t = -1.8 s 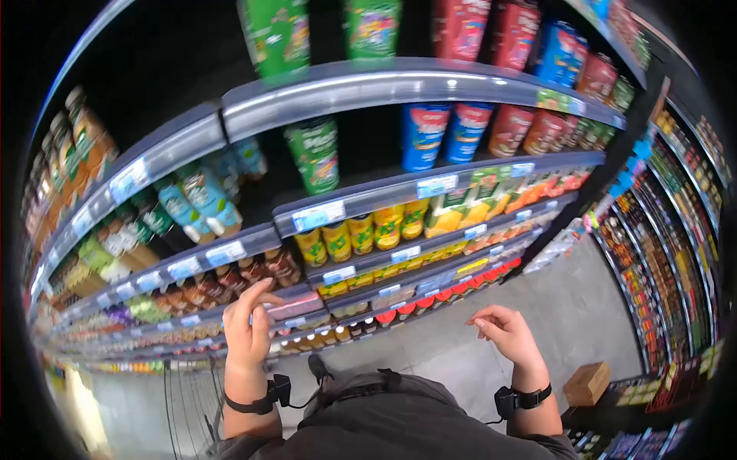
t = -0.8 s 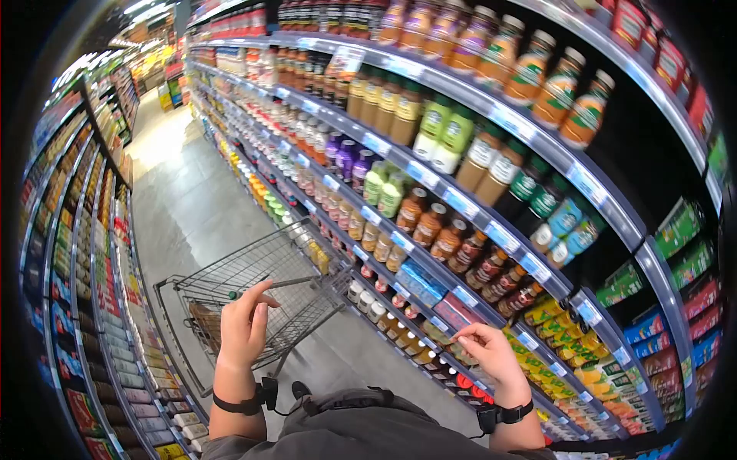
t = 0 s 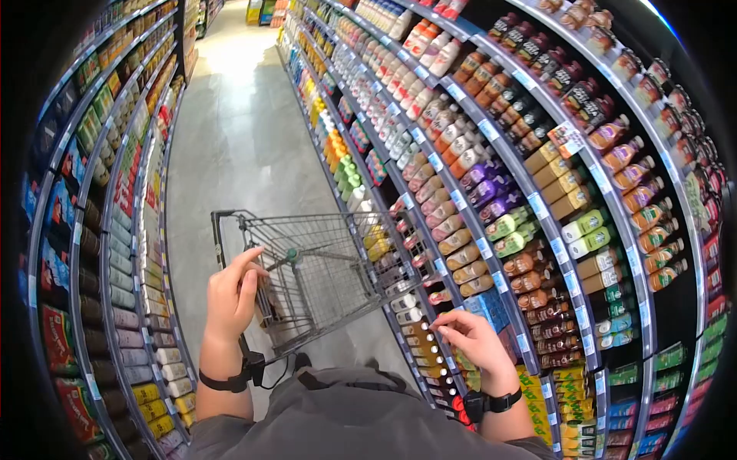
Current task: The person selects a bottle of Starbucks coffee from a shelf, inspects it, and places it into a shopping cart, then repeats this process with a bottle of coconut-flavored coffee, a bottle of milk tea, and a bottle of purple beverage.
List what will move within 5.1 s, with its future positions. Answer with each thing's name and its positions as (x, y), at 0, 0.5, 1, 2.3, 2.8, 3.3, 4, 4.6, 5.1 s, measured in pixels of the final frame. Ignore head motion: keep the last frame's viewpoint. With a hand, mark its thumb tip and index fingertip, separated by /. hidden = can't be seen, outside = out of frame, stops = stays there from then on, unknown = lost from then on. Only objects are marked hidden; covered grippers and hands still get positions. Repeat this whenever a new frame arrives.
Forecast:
blue Starbucks coffee bottle with green cap: (293, 254) (293, 254) (293, 254) (301, 253) (317, 266) (330, 276) (357, 320) (477, 335) (556, 386)
left hand: (250, 269)/(260, 248) (247, 275)/(248, 262) (296, 261)/(291, 255) (302, 258)/(294, 252) (315, 268)/(312, 259) (326, 282)/(318, 267) (357, 309)/(352, 288) (462, 350)/(465, 327) (539, 404)/(550, 385)
right hand: (440, 330)/(437, 327) (385, 293)/(381, 292) (328, 253)/(327, 255) (313, 265)/(306, 254) (324, 275)/(318, 258) (334, 290)/(332, 269) (355, 344)/(354, 325) (469, 345)/(461, 339) (550, 394)/(545, 386)

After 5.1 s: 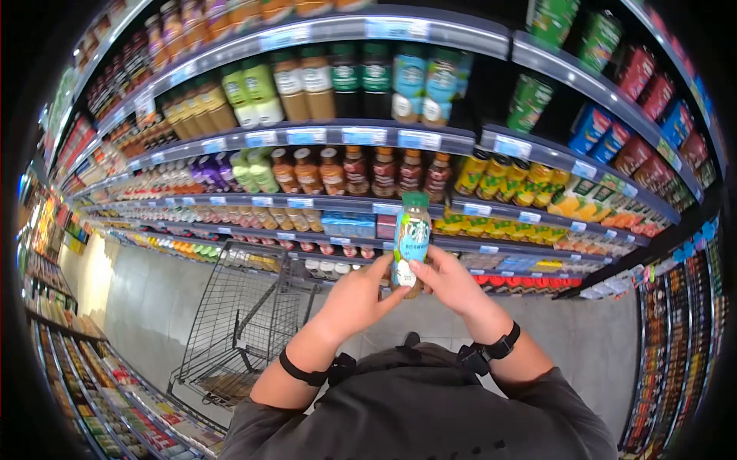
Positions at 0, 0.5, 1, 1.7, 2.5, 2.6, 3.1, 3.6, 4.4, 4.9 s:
blue Starbucks coffee bottle with green cap: (411, 244) (500, 184) (501, 147) (486, 90) (468, 93) stops
left hand: (404, 293)/(396, 256) (498, 237)/(484, 199) (485, 185)/(475, 141) (471, 130)/(466, 87) (440, 131)/(450, 107) (434, 131)/(445, 108) (377, 141)/(386, 122) (381, 220)/(390, 202) (202, 328)/(194, 313) (177, 402)/(181, 403)
right hand: (409, 264)/(404, 255) (500, 215)/(493, 198) (503, 166)/(507, 129) (477, 110)/(483, 87) (463, 102)/(470, 92) (464, 102)/(470, 92) (503, 128)/(503, 108) (500, 222)/(498, 211) (365, 277)/(362, 271) (251, 310)/(259, 320)

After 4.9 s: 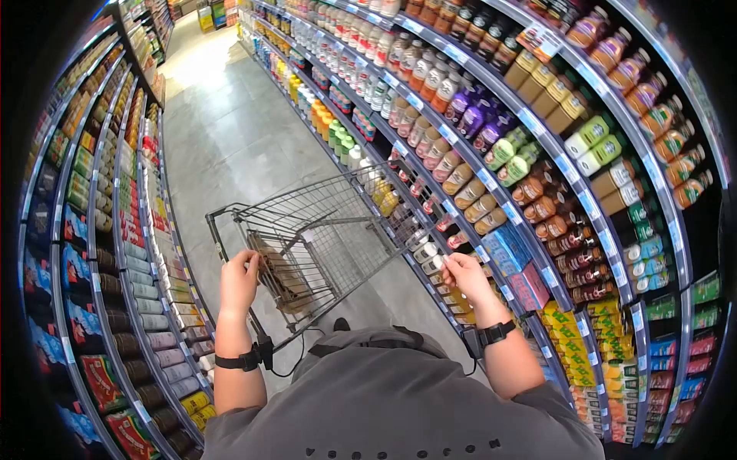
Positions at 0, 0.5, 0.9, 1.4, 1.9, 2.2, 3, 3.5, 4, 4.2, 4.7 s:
metal shopping cart: (311, 247) (311, 247) (314, 239) (299, 229) (285, 203) (279, 185) (272, 165) (269, 163) (270, 170) (266, 171) (263, 173)
left hand: (256, 255)/(258, 258) (251, 297)/(241, 283) (244, 298)/(241, 280) (217, 289)/(214, 270) (200, 251)/(186, 233) (195, 228)/(185, 213) (196, 185)/(184, 172) (190, 180)/(181, 167) (185, 181)/(176, 170) stops
right hand: (445, 258)/(443, 270) (412, 267)/(407, 270) (414, 239)/(412, 246) (392, 215)/(390, 226) (368, 184)/(370, 194) (349, 171)/(352, 179) (332, 136)/(337, 140) (327, 130)/(330, 136) (327, 129)/(327, 136) (327, 128)/(327, 135) (324, 125)/(322, 132)

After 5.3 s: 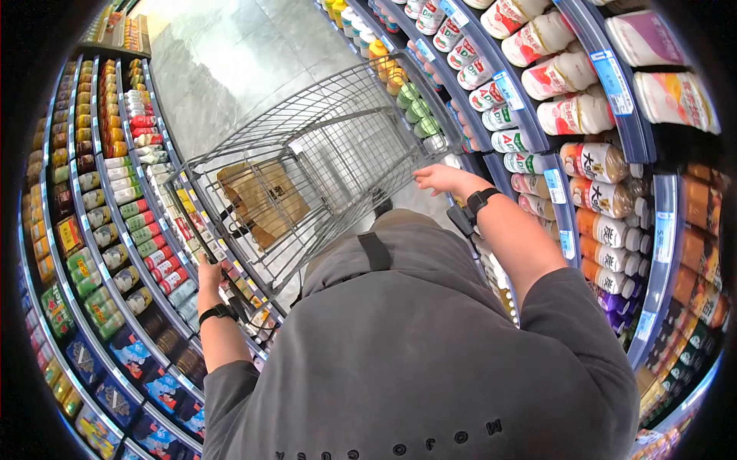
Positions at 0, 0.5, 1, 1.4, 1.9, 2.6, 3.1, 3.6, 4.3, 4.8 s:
metal shopping cart: (317, 167) (308, 166) (296, 170) (297, 167) (296, 173) stops
coconut coffee bottle with white cap: (598, 161) (598, 161) (598, 161) (598, 161) (598, 161) (598, 161) (594, 164) (588, 166) (583, 235) (505, 294)
left hand: (218, 263)/(206, 251) (221, 260)/(205, 247) (222, 260)/(207, 245) (210, 251)/(204, 253) (294, 231)/(281, 225) (548, 232)/(557, 212) (606, 182)/(619, 156) (605, 183)/(612, 161) (605, 261)/(619, 247) (545, 328)/(545, 310)
right hand: (418, 186)/(413, 175) (425, 198)/(426, 185) (437, 291)/(439, 281) (459, 304)/(458, 292) (527, 310)/(525, 297) (573, 302)/(580, 275) (607, 237)/(627, 200) (605, 230)/(621, 191) (580, 278)/(597, 234) (503, 333)/(503, 294)

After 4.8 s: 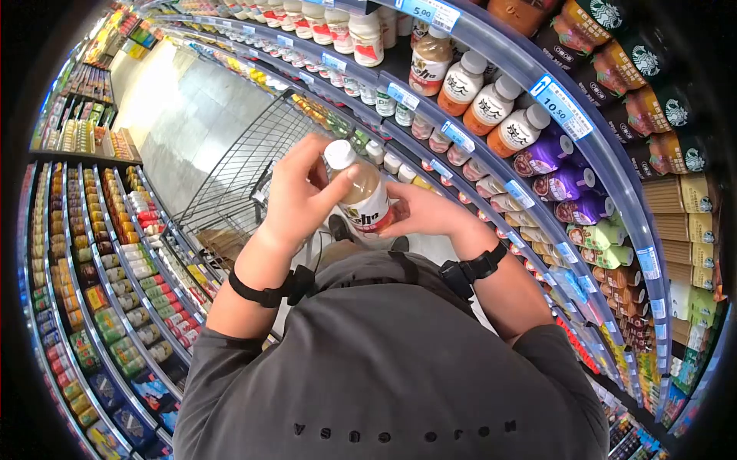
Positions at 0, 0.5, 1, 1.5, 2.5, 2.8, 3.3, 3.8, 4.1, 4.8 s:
coconut coffee bottle with white cap: (362, 193) (295, 225) (230, 268) (229, 260) (292, 241) (301, 238) (302, 237) (287, 231) stops
left hand: (355, 174)/(339, 157) (247, 202)/(249, 195) (179, 271)/(186, 260) (192, 278)/(193, 268) (275, 235)/(273, 233) (287, 238)/(283, 233) (290, 237)/(286, 233) (265, 227)/(264, 229) (218, 247)/(219, 241) (200, 265)/(201, 256)
right hand: (382, 236)/(368, 198) (317, 260)/(307, 233) (225, 278)/(232, 269) (217, 243)/(221, 252) (278, 233)/(284, 234) (285, 231)/(296, 227) (288, 229)/(295, 231) (282, 203)/(291, 200) (268, 189)/(269, 187) (332, 242)/(327, 235)

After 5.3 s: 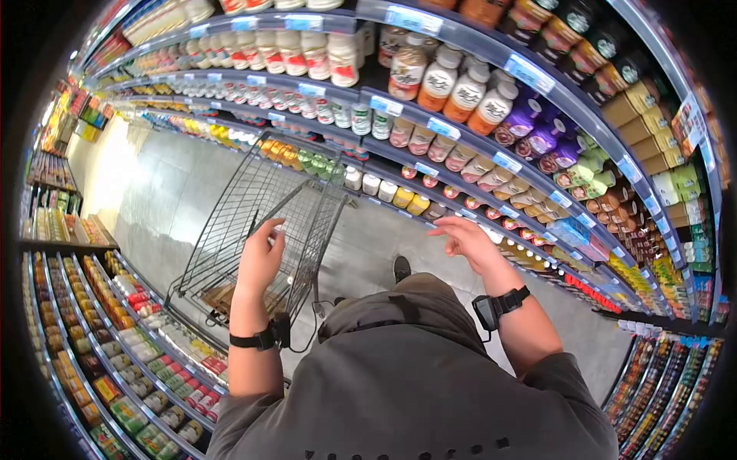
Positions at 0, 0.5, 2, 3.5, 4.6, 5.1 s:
coconut coffee bottle with white cap: (408, 69) (408, 69) (404, 73) (291, 281) (245, 303) (267, 272)
left hand: (281, 235)/(280, 221) (384, 167)/(383, 152) (411, 66)/(408, 49) (252, 292)/(244, 293) (214, 321)/(218, 319) (243, 268)/(246, 273)
right hand: (448, 229)/(436, 224) (518, 214)/(506, 209) (432, 101)/(416, 82) (321, 285)/(307, 265) (234, 280)/(242, 293) (265, 254)/(270, 263)

